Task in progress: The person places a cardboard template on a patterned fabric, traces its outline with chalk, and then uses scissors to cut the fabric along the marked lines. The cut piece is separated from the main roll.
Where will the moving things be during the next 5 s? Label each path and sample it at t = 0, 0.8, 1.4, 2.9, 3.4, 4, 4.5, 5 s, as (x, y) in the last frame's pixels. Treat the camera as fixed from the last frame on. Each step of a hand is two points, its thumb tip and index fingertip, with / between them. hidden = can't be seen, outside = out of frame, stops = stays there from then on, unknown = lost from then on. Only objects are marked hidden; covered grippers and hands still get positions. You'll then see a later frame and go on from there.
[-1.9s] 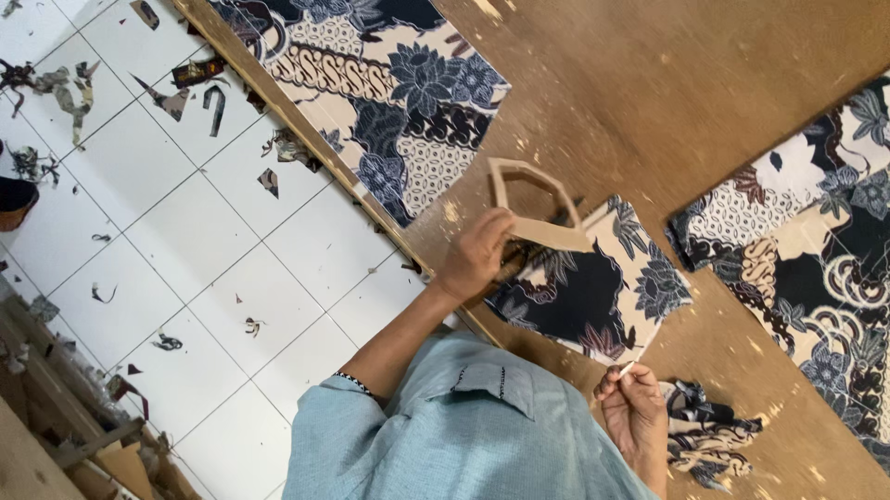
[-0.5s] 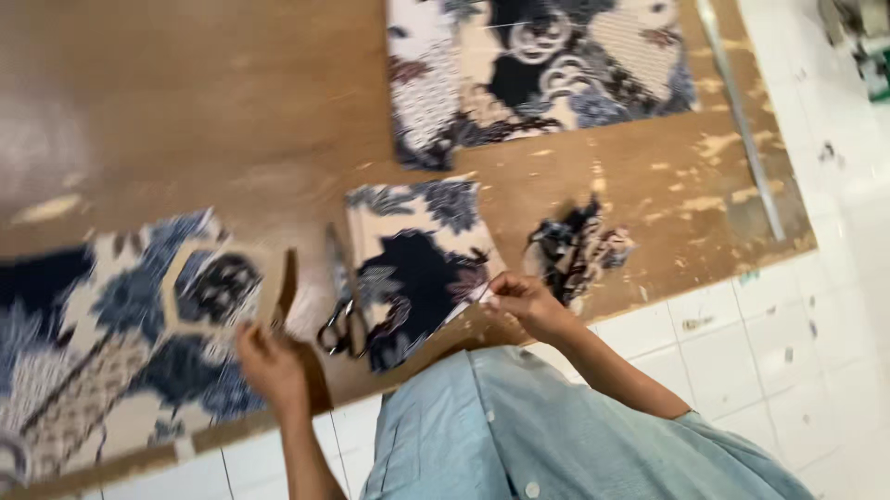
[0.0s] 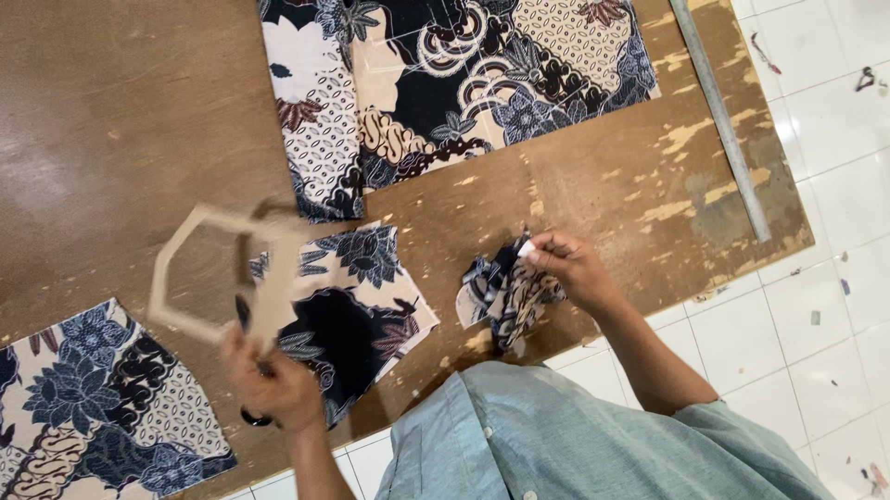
cardboard frame template: (225, 278) (507, 122) (503, 129) (485, 114) (489, 118) (494, 118) (497, 136) (503, 134)
white tailor's chalk: (527, 249) (505, 32) (477, 12) hidden (436, 24) (454, 20) (460, 37) (476, 35)
left hand: (270, 342)/(256, 340) (497, 171)/(496, 166) (497, 177)/(499, 169) (481, 166)/(485, 150) (482, 169)/(487, 154) (488, 168)/(492, 149) (493, 189)/(491, 176) (497, 188)/(497, 172)
right hand: (534, 257)/(527, 253) (510, 35)/(509, 32) (483, 12)/(480, 6) unknown

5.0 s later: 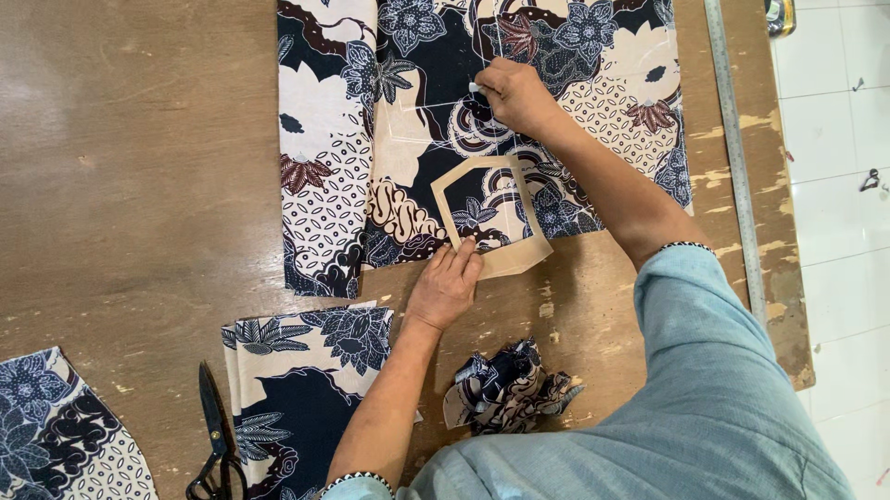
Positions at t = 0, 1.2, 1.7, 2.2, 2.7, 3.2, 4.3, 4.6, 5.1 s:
cardboard frame template: (488, 212) (487, 172) (522, 236) (774, 460) outside outside (708, 321) (650, 312) (554, 344)
white tailor's chalk: (476, 87) hidden outside outside hidden hidden (770, 355) (714, 356) hidden
crumpled batik fabric scrap: (508, 389) (508, 389) (508, 389) (508, 389) (508, 389) (508, 389) (481, 284) (470, 272) (276, 213)
left hand: (472, 272)/(474, 255) (467, 228)/(473, 209) (500, 293)/(507, 275) (726, 470)/(728, 460) outside (888, 489)/outside (497, 329)/(500, 321) (470, 353)/(452, 342) (247, 322)/(245, 309)
right hand: (483, 88)/(479, 81) (687, 393)/(678, 392) outside outside outside/(861, 488) outside (761, 328)/(770, 326) (704, 327)/(707, 332) (600, 363)/(601, 359)

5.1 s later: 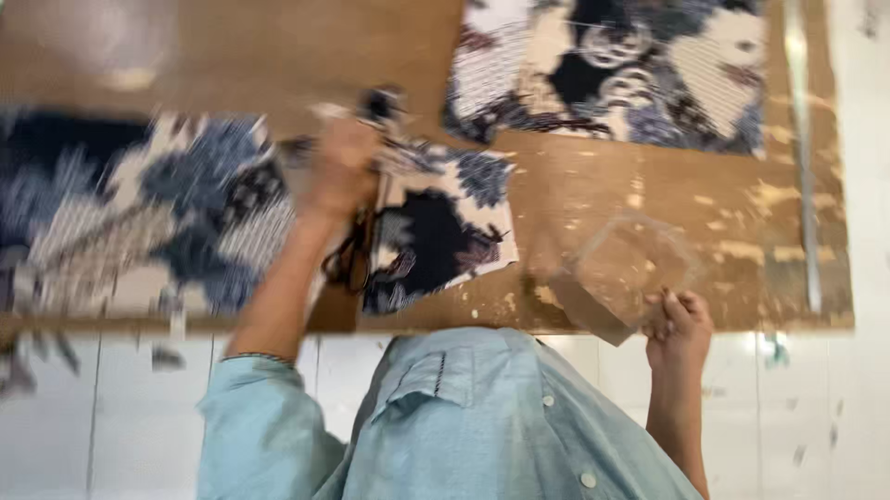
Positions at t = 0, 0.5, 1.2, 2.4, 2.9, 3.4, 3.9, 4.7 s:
cardboard frame template: (626, 275) (687, 302) (640, 281) (678, 275) (746, 223) (753, 202) (785, 297) (803, 192)
crumpled batik fabric scrap: (370, 118) (188, 27) (188, 27) (188, 27) (188, 27) (188, 27) (188, 27) hidden
small cut batik pocket piece: (438, 222) (444, 240) (447, 222) (115, 240) (244, 217) stops
large chalk-marked batik fabric: (612, 67) (612, 67) (612, 67) (612, 67) (685, 110) (704, 114) (695, 183) (684, 156)
left hand: (362, 161)/(371, 142) (402, 176)/(381, 140) (396, 209)/(387, 208) (197, 181)/(182, 164) (524, 155)/(508, 133) (448, 131)/(453, 137) (449, 269)/(441, 276) (571, 168)/(557, 136)
right hand: (669, 298)/(671, 294) (712, 328)/(727, 329) (670, 306)/(676, 306) (710, 303)/(725, 297) (784, 226)/(783, 229) (785, 192)/(796, 197) (815, 284)/(827, 294) (848, 204)/(834, 203)

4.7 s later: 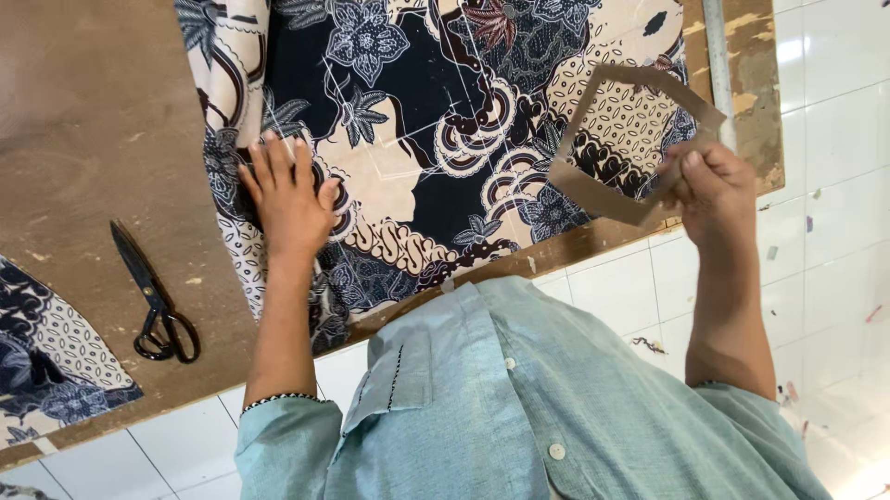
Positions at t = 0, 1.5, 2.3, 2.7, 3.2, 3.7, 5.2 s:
cardboard frame template: (634, 142) (396, 99) stops
left hand: (335, 181)/(300, 143) (373, 151)/(363, 145) (374, 152)/(352, 135) (375, 154)/(351, 132) (375, 162)/(356, 135) (384, 170)/(373, 135) (401, 178)/(379, 149)
right hand: (687, 156)/(672, 154) (464, 145)/(456, 130) (467, 145)/(453, 129) (466, 144)/(452, 128) (467, 144)/(454, 124) (465, 142)/(455, 125) (461, 139)/(455, 116)

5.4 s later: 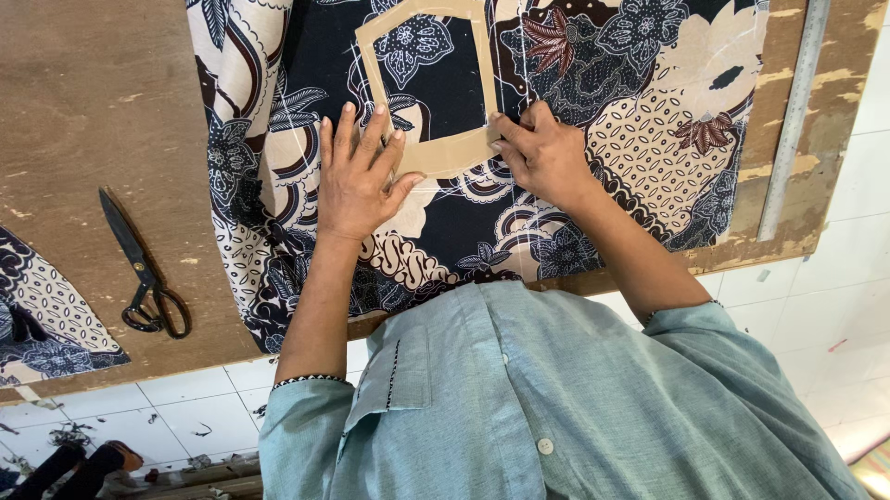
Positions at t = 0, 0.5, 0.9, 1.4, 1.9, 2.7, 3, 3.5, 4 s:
white tailor's chalk: hidden hidden hidden hidden (545, 108) (405, 136) (400, 136) (431, 127) (501, 108)
left hand: (423, 181)/(401, 140) (421, 179)/(401, 142) (409, 166)/(400, 143) (427, 181)/(442, 154) (428, 179)/(449, 150) (435, 179)/(445, 154) (439, 180)/(441, 160) (436, 180)/(447, 145) (432, 177)/(448, 145)
right hand: (496, 146)/(494, 119) (498, 146)/(495, 119) (497, 145)/(494, 118) (495, 144)/(494, 119) (523, 118)/(523, 96) (426, 147)/(411, 128) (423, 145)/(408, 128) (453, 144)/(438, 130) (524, 114)/(512, 109)

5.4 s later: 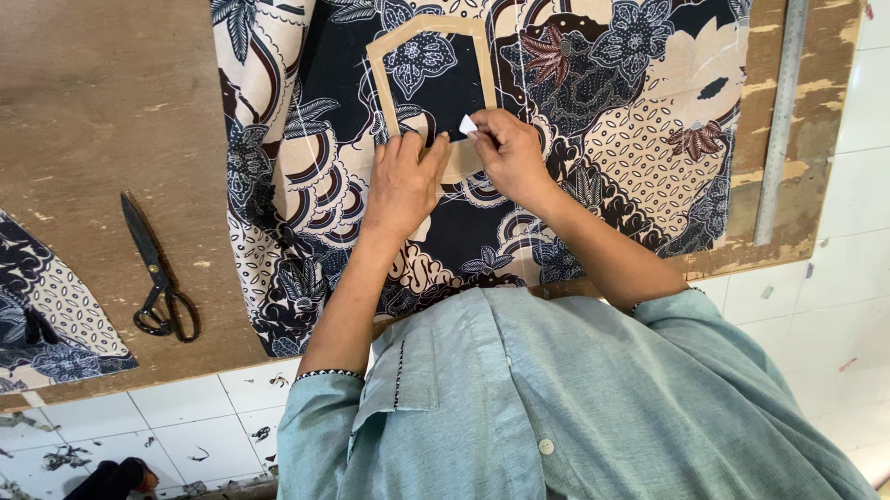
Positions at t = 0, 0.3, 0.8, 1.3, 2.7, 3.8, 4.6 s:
white tailor's chalk: (467, 125) (467, 127) (464, 131) (454, 205) (453, 206) (468, 135) (363, 42)
left hand: (432, 168)/(445, 135) (441, 153)/(437, 108) (455, 112)/(462, 67) (475, 129)/(466, 73) (472, 129)/(467, 84) (473, 145)/(464, 78) (471, 146)/(461, 83)
right hand: (472, 134)/(474, 122) (474, 135)/(473, 122) (469, 137)/(467, 128) (469, 213)/(458, 202) (472, 218)/(457, 205) (478, 143)/(471, 128) (382, 39)/(376, 35)

